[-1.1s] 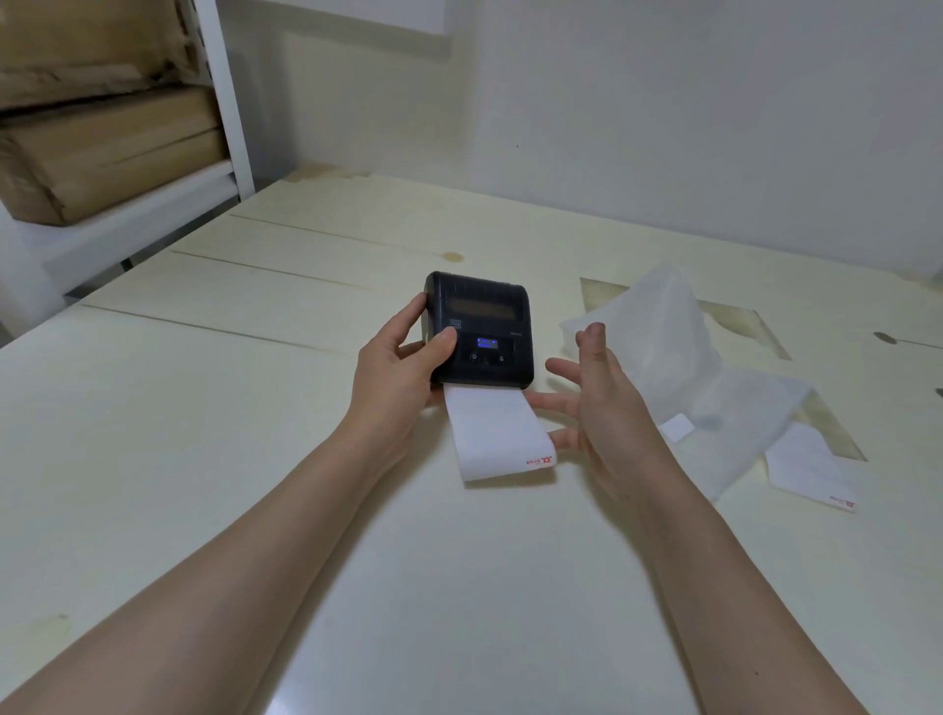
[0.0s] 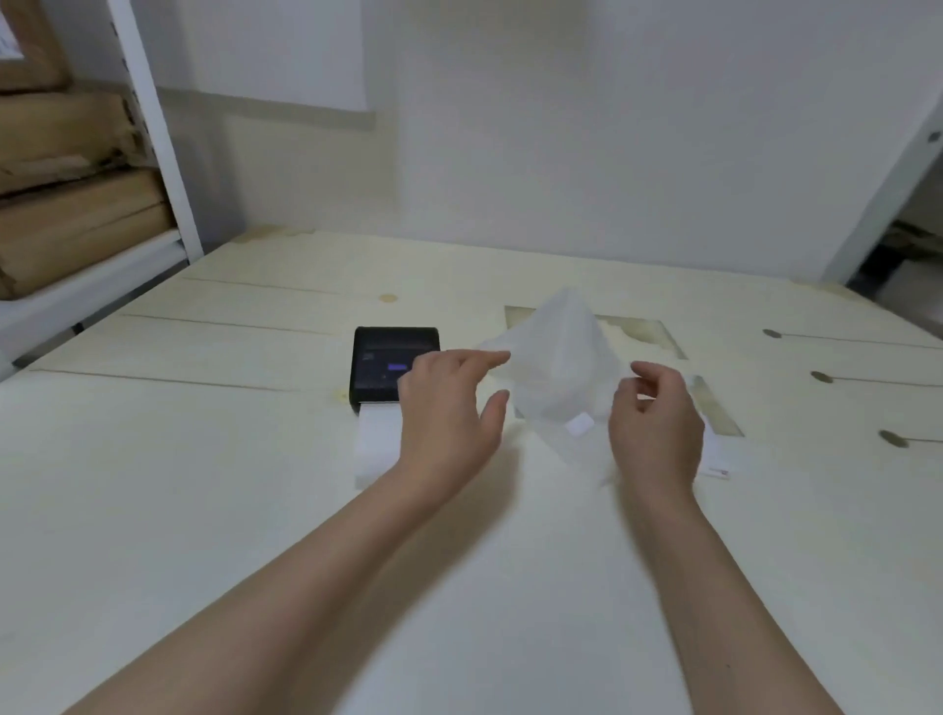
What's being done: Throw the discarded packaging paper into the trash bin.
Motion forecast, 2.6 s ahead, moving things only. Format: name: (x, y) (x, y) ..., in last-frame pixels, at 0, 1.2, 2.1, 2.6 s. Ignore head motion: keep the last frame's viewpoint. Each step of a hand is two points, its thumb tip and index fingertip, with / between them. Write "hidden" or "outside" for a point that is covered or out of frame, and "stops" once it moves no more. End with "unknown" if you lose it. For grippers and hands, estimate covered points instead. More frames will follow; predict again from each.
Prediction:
white packaging paper with paper slip: (572, 376) (899, 522) outside outside
left hand: (501, 389)/(505, 351) (871, 528)/(805, 483) outside outside
right hand: (633, 380)/(636, 363) (936, 562)/(916, 547) outside outside

